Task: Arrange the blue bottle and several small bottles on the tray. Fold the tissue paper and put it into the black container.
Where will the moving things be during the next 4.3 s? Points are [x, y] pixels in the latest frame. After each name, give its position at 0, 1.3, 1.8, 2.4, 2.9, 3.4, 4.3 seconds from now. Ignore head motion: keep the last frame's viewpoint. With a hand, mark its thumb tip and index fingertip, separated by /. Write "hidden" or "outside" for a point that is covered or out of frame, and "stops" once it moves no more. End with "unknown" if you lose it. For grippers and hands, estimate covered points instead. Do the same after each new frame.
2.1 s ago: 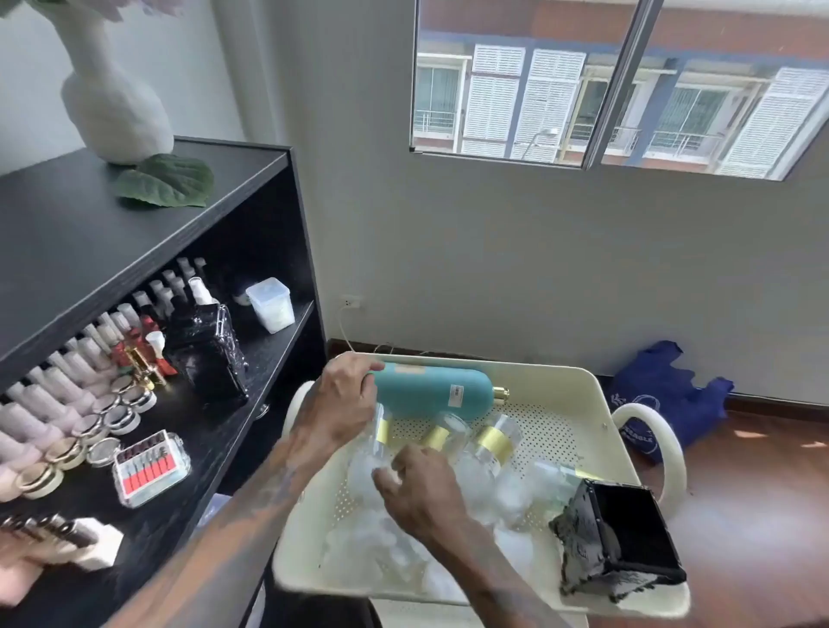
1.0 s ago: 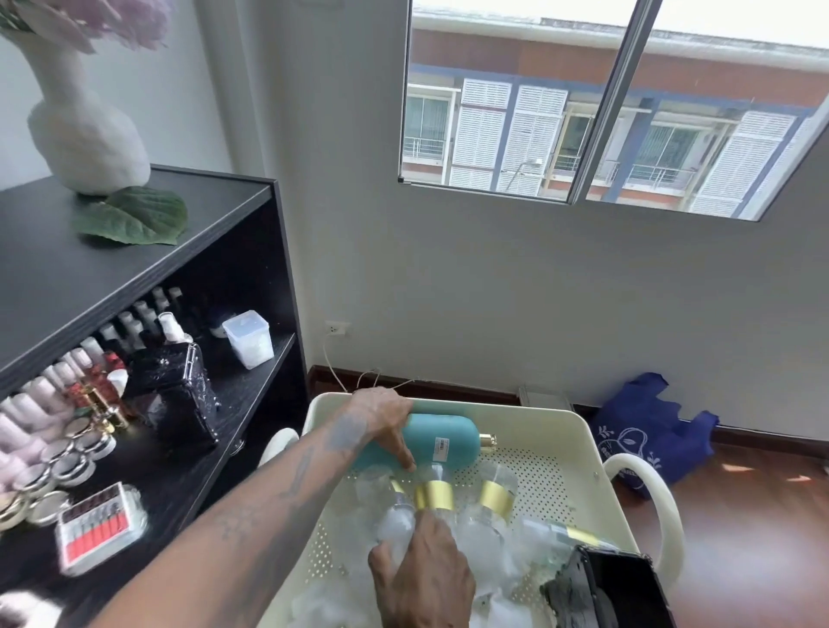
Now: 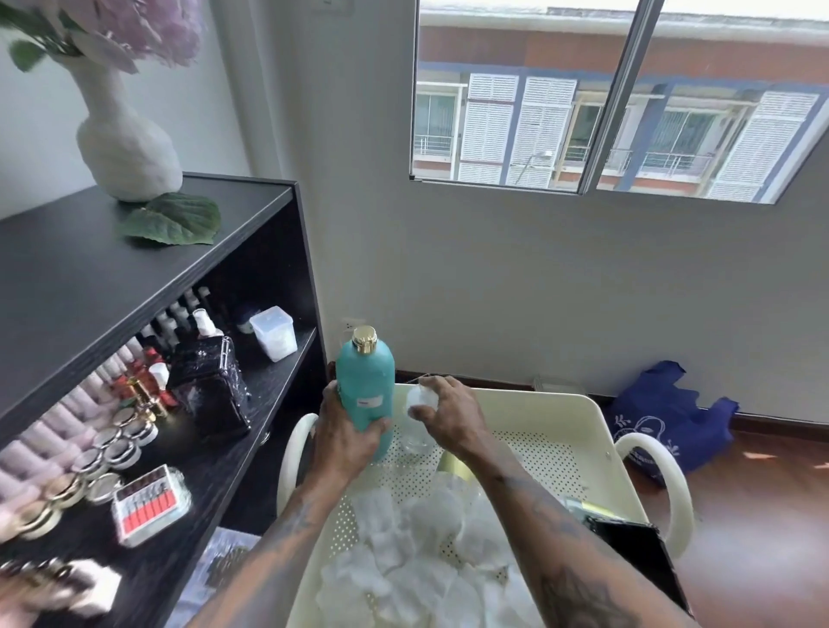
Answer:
small frosted bottle: hidden [468, 406] [458, 409] [451, 393] [448, 393] [450, 409] [450, 409]
small bottle with yellow label: [455, 467] [501, 447] [485, 420] [494, 417] [490, 414] [485, 419] [485, 419]
small greenish bottle: [586, 510] [586, 510] [586, 510] [567, 486] [531, 422] [536, 424] [527, 428]
left hand: [391, 420]/[345, 383] [447, 409]/[450, 386] [454, 399]/[469, 359] [459, 444]/[509, 388] [462, 446]/[508, 387] [458, 483]/[476, 443] [414, 572]/[406, 560]
right hand: [408, 406]/[418, 375] [500, 419]/[516, 398] [514, 426]/[510, 382] [579, 508]/[571, 491] [522, 455]/[525, 404] [537, 455]/[534, 451] [496, 509]/[488, 489]

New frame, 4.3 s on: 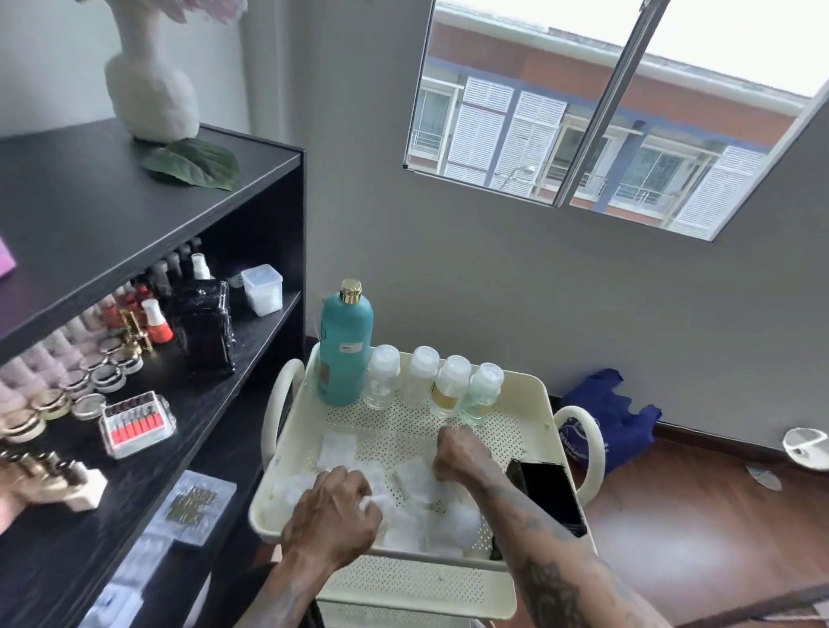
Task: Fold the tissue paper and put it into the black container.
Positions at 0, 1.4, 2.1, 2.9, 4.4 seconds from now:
black square container: [544, 499] [544, 499] [544, 499] [522, 503] [527, 510]
white tissue piece: [425, 482] [460, 432] [543, 495] hidden hidden
right hand: [450, 457]/[445, 443] [470, 411]/[463, 407] [537, 475]/[529, 470] [553, 532]/[547, 536] [563, 493]/[527, 489]

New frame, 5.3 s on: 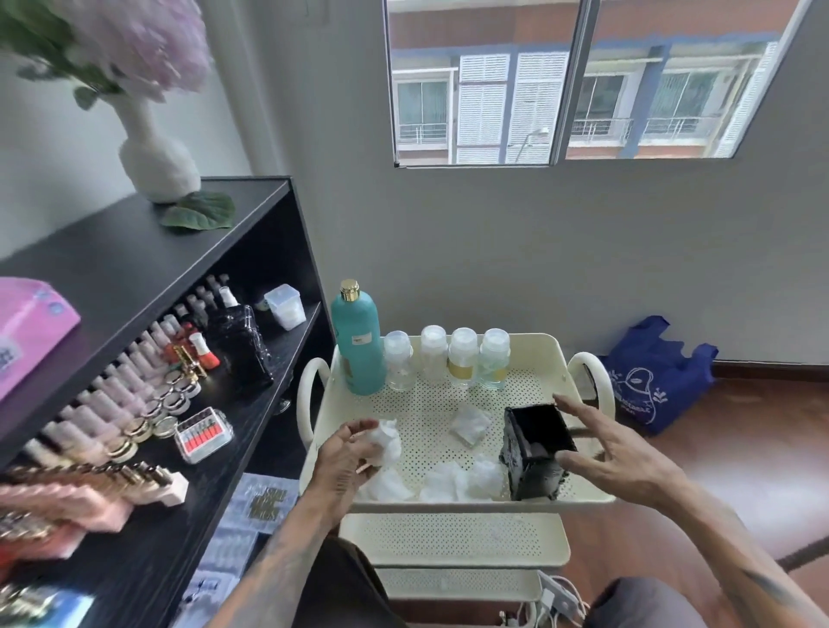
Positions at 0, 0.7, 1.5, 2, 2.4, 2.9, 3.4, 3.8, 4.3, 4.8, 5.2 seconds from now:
black square container: [535, 449] [532, 454] [539, 462] [537, 461] [518, 450] stops
white tissue piece: [382, 442] [401, 424] [535, 406] hidden hidden hidden hidden hidden hidden hidden hidden
white tissue piece: hidden hidden hidden hidden [483, 480] [442, 484] [449, 453] [444, 482] [440, 479] [436, 480] [470, 434]
left hand: [383, 452]/[382, 425] [404, 444]/[391, 416] [533, 413]/[533, 411] [518, 425]/[521, 447] [402, 483]/[404, 464] [398, 485]/[403, 474] [400, 480]/[402, 473] stops
right hand: [557, 457]/[546, 395] [542, 458]/[542, 401] [544, 458]/[545, 400] [541, 459]/[542, 402] [535, 445]/[536, 398] [459, 467]/[462, 461] [448, 437]/[442, 436] [442, 453]/[448, 462] [444, 452]/[446, 454] [447, 461]/[447, 460] [484, 426]/[484, 425]

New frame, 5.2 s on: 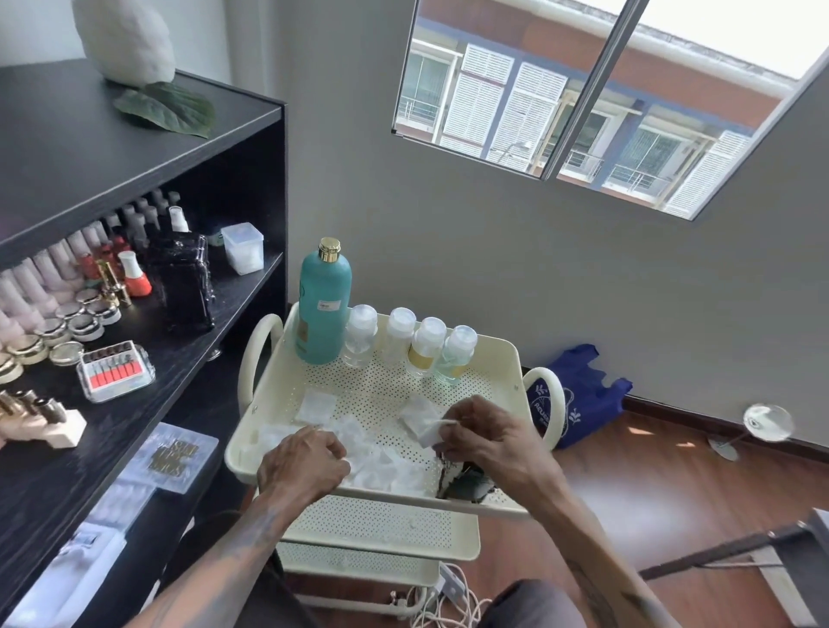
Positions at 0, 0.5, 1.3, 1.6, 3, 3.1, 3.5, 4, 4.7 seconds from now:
black square container: [466, 477] [468, 458] [480, 452] [477, 454] [478, 446] [475, 451] [463, 454] stops
white tissue piece: hidden hidden [340, 432] [345, 404] hidden hidden hidden hidden hidden
white tissue piece: hidden hidden hidden hidden hidden hidden hidden [362, 448] [368, 423]
left hand: [343, 458]/[344, 447] [344, 457]/[343, 447] [343, 436]/[340, 436] [351, 414]/[348, 406] unknown
right hand: [452, 424]/[453, 424] [484, 428]/[476, 439] [485, 485]/[492, 402] [475, 486]/[489, 403] [469, 468]/[498, 390] [467, 473]/[503, 389] [376, 463]/[360, 442] [370, 452]/[366, 446] [364, 421]/[363, 408]

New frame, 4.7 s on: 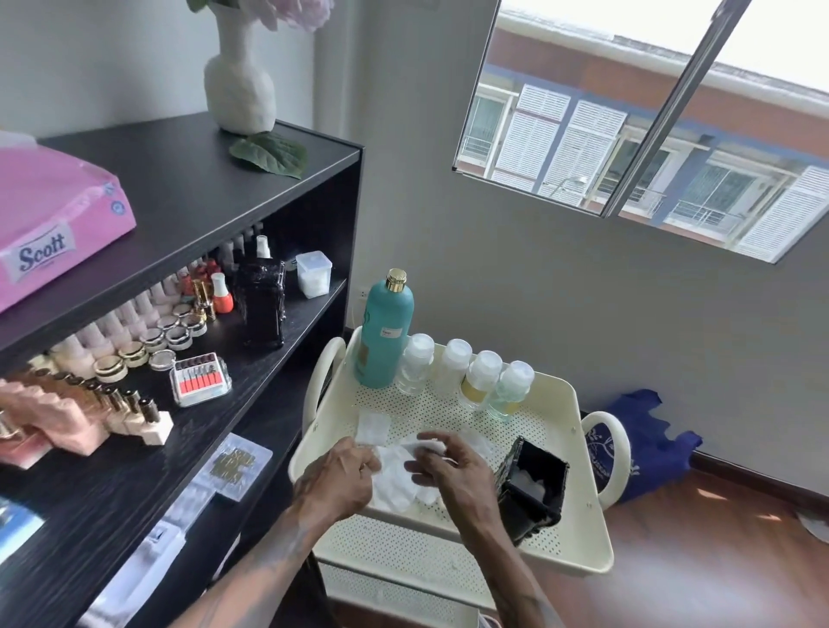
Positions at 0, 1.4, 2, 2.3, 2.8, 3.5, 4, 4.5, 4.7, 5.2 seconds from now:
black square container: [528, 488] [528, 488] [528, 488] [528, 488] [528, 488] [525, 487] [518, 488] [526, 488] [529, 491] [541, 511]
white tissue piece: [425, 452] [462, 455] [456, 460] [530, 445] [527, 473] hidden hidden hidden hidden hidden
white tissue piece: hidden hidden hidden hidden hidden hidden hidden [376, 461] [375, 444] [565, 460]
left hand: [364, 461]/[381, 458] [365, 461]/[379, 465] [367, 460]/[379, 466] [367, 461]/[381, 466] [367, 461]/[382, 467] [369, 459]/[381, 465] [366, 461]/[380, 465] [359, 447]/[372, 458] [363, 422]/[377, 432] [549, 452]/[564, 447]
right hand: [422, 450]/[421, 436] [446, 430]/[458, 430] [470, 448]/[460, 435] [545, 444]/[534, 409] [535, 483]/[511, 445] [537, 471]/[521, 473] [531, 494]/[535, 501] [518, 504]/[534, 429] [517, 502]/[533, 429] [520, 504]/[533, 444]

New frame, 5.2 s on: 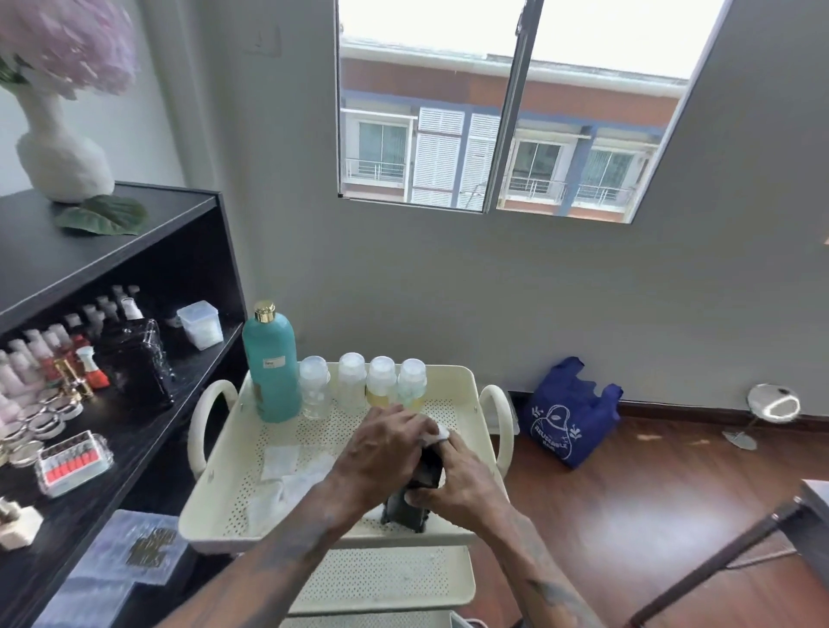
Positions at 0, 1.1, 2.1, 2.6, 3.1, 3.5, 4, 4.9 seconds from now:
black square container: [414, 489] [402, 476] [395, 462] [395, 462] [415, 470] [408, 491] [427, 466] [434, 457]
white tissue piece: hidden [353, 494] [332, 445] [403, 455] [418, 458] hidden hidden hidden
white tissue piece: hidden hidden [277, 495] [270, 481] [246, 442] [433, 448] stops
left hand: [420, 433]/[434, 425] [283, 507]/[276, 496] [268, 492]/[281, 482] [266, 476]/[269, 486] [261, 435]/[264, 447] [420, 437]/[423, 434] [370, 431]/[368, 441] [298, 510]/[296, 496]
right hand: [408, 490]/[417, 431] [403, 494]/[416, 414] [355, 444]/[357, 450] [391, 457]/[417, 481] [413, 491]/[439, 416] [401, 507]/[425, 431] [412, 482]/[452, 424] [338, 490]/[340, 483]

